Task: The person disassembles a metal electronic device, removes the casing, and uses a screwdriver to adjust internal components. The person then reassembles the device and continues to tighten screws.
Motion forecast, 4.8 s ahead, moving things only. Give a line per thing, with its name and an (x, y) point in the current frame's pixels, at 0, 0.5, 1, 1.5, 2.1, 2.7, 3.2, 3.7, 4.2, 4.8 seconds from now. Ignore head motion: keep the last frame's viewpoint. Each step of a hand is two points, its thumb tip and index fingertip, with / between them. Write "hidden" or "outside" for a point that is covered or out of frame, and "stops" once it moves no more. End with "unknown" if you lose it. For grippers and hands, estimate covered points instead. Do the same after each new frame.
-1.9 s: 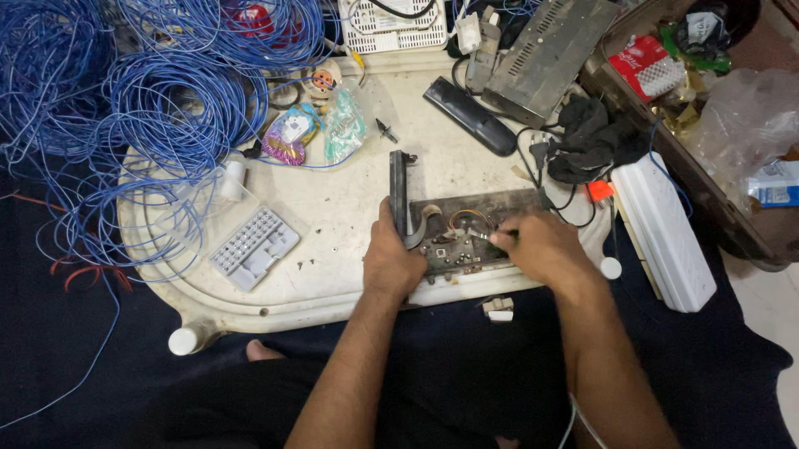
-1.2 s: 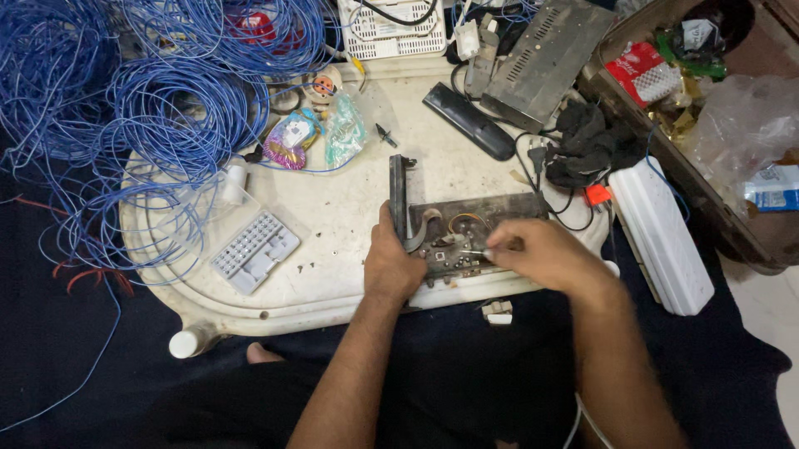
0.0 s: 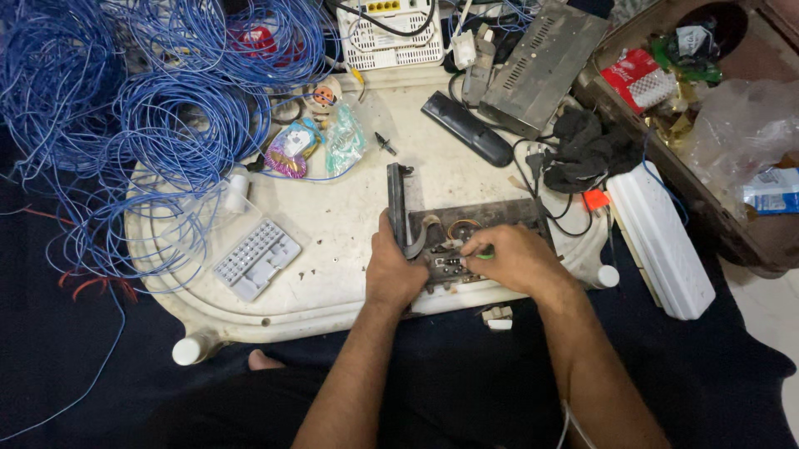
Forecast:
green-handled screwdriver: (477, 256) (472, 199) (465, 197) (465, 197) (465, 197) (465, 197) (465, 197) (465, 197) (513, 206) (522, 209)
metal device chassis with circuit board: (478, 241) (469, 242) (487, 245) (483, 259) (485, 272) (485, 272) (458, 259) (446, 260) (440, 262) (427, 253)
long black front panel with green circuit strip: (397, 210) (401, 210) (408, 217) (429, 244) (509, 261) (493, 249) (456, 209) (447, 203) (456, 201) (456, 201)
left hand: (426, 260)/(388, 206) (420, 259)/(388, 208) (419, 264)/(387, 209) (418, 277)/(383, 217) (412, 264)/(431, 216) (384, 233)/(372, 203) (390, 251)/(381, 226) (370, 258)/(364, 225) (354, 293)/(335, 273) (395, 274)/(371, 240)
right hand: (466, 263)/(463, 251) (471, 204)/(469, 186) (525, 203)/(524, 194) (530, 237)/(536, 220) (525, 211)/(508, 199) (508, 203)/(507, 199) (487, 181)/(483, 185) (499, 199)/(500, 182) (541, 217)/(545, 205) (475, 267)/(483, 244)

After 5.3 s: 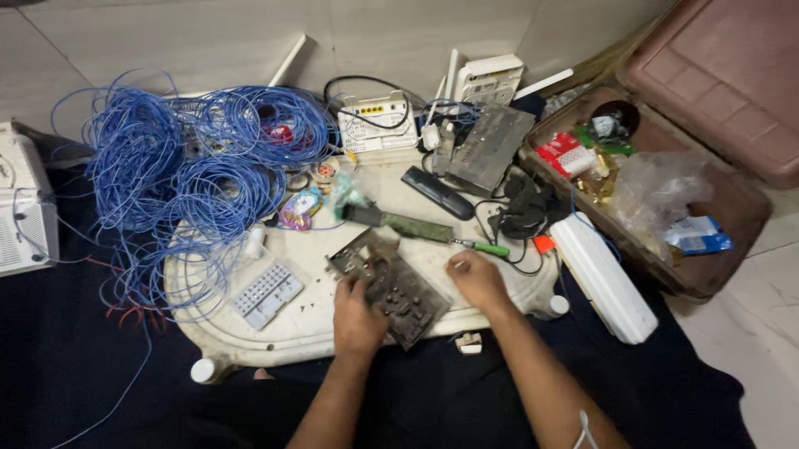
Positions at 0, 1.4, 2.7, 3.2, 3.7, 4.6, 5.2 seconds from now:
metal device chassis with circuit board: (391, 286) (388, 281) (396, 314) (396, 314) (394, 312) (391, 314) (388, 288)
grey vented metal cover: (491, 147) (472, 152) (395, 267) (392, 272) (393, 274) (393, 271) (416, 253)
left hand: (378, 307)/(368, 277) (377, 301)/(365, 263) (388, 281)/(376, 267) (386, 288)/(372, 277) (386, 289)/(371, 279) (388, 290)/(367, 278) (352, 289)/(342, 277)
right hand: (446, 269)/(452, 266) (496, 195)/(497, 192) (447, 269)/(443, 271) (440, 275)/(437, 283) (440, 274)/(437, 282) (442, 270)/(436, 277) (465, 258)/(455, 260)

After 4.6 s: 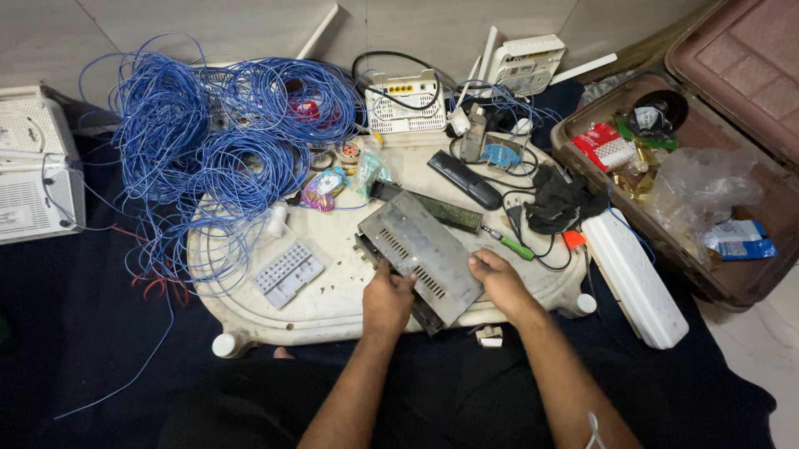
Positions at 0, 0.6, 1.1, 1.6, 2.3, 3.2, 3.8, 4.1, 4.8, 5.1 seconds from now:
metal device chassis with circuit board: (415, 302) (412, 274) (410, 277) (409, 283) (411, 297) (421, 313) (420, 314) (420, 292) (418, 272) (414, 269)
grey vented metal cover: (421, 258) (445, 241) (435, 242) (421, 253) (416, 256) (411, 259) (414, 262) (426, 250) (522, 217) (521, 222)
left hand: (413, 277)/(391, 263) (376, 274)/(365, 261) (409, 284)/(379, 278) (403, 287)/(381, 277) (400, 286)/(381, 276) (396, 272)/(374, 264) (399, 271)/(376, 265) (392, 270)/(376, 266) (410, 291)/(369, 264) (409, 292)/(370, 263)
right hand: (469, 259)/(462, 267) (493, 248)/(483, 249) (484, 249)/(477, 249) (469, 255)/(462, 259) (464, 258)/(458, 264) (458, 259)/(454, 253) (456, 259)/(448, 256) (471, 249)/(460, 244) (557, 234)/(561, 228) (474, 226)/(480, 201)

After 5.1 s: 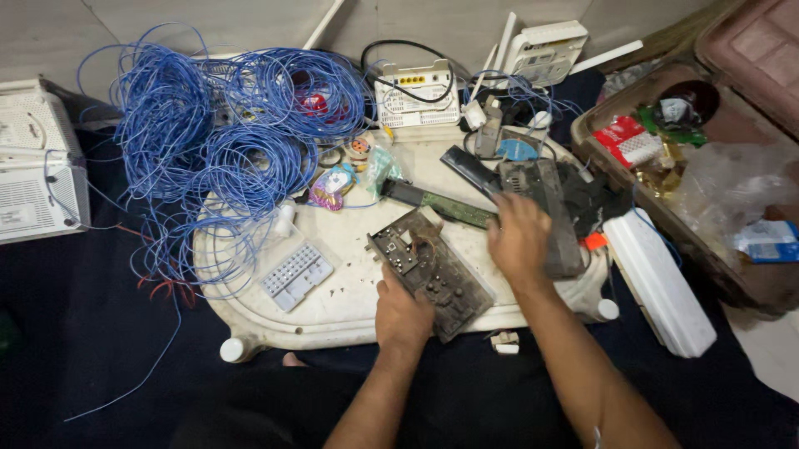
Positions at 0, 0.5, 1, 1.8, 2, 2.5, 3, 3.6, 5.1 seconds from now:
long black front panel with green circuit strip: (439, 205) (428, 188) (407, 262) (410, 266) (411, 290) (413, 307) (419, 316) stops
small black push switch: hidden hidden hidden hidden (411, 190) (461, 226) (440, 254) (437, 258) (427, 242)
left hand: (423, 292)/(382, 261) (409, 280)/(379, 258) (394, 254)/(393, 251) (403, 262)/(389, 242) (404, 265)/(392, 249) (407, 263)/(399, 246) (416, 272)/(405, 237) stops
right hand: (491, 222)/(498, 196) (455, 216)/(461, 193) (409, 302)/(409, 293) (407, 204)/(408, 189) (407, 205)/(410, 195) (468, 240)/(468, 232) (450, 255)/(449, 246) (444, 251)/(453, 231) (444, 253)/(438, 241)

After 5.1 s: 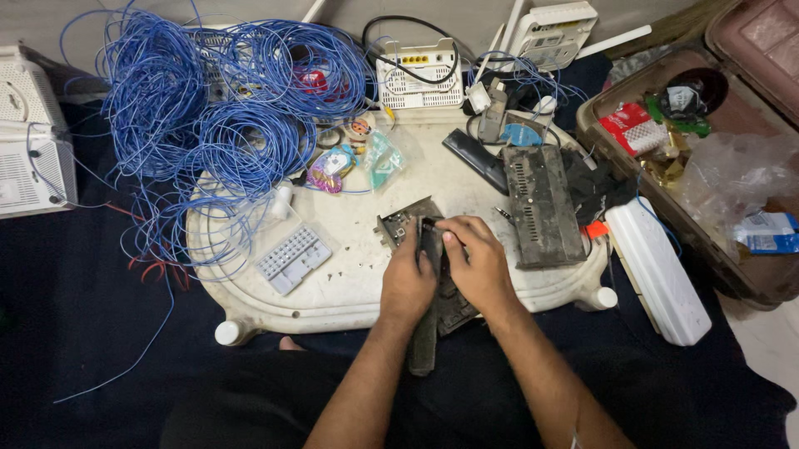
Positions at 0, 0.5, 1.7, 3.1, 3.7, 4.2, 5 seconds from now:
right hand: (447, 235)/(442, 223) (448, 235)/(441, 222) (446, 234)/(440, 222) (439, 230)/(448, 223) (446, 234)/(453, 219) (442, 231)/(451, 222) (430, 242)/(441, 229)

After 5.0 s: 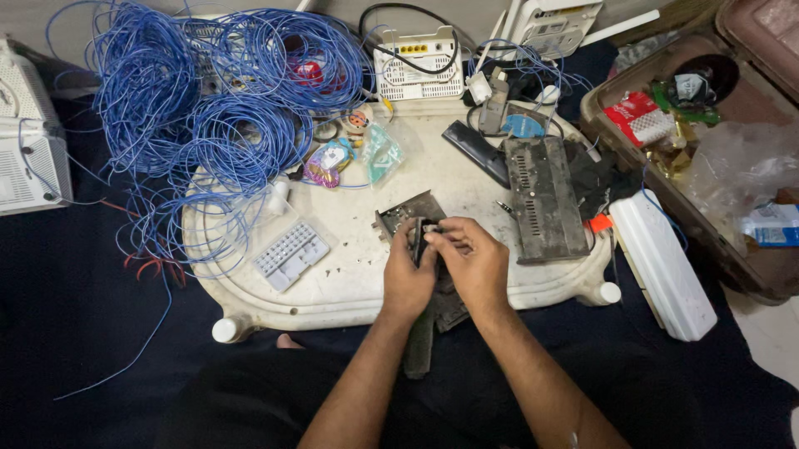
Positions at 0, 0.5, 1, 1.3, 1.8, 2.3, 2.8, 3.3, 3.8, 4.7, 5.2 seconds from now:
metal device chassis with circuit board: (443, 272) (443, 272) (443, 272) (443, 272) (443, 272) (441, 263) (454, 255) (458, 242) (444, 247) (438, 239) (438, 239)
long black front panel with green circuit strip: (423, 299) (425, 298) (424, 298) (421, 299) (417, 299) (417, 300) (407, 290) (405, 281) (418, 295) (447, 341) (447, 329)
small black push switch: (429, 229) (426, 226) (423, 225) (419, 229) (414, 229) (404, 227) hidden hidden hidden hidden hidden
left hand: (434, 246)/(412, 219) (437, 244)/(410, 217) (427, 238)/(410, 218) (422, 235)/(410, 219) (416, 230)/(409, 223) (403, 228)/(398, 226) (377, 222)/(375, 218) (358, 227)/(352, 231) (374, 228)/(363, 229) (415, 259)/(387, 262) (425, 257)/(399, 250)
right hand: (431, 236)/(442, 222) (441, 230)/(441, 217) (440, 230)/(436, 216) (437, 233)/(432, 220) (448, 229)/(446, 215) (443, 241)/(447, 234) (460, 261)/(462, 228) (466, 251)/(466, 219) (474, 238)/(467, 218) (367, 243)/(369, 239) (395, 231)/(401, 231)

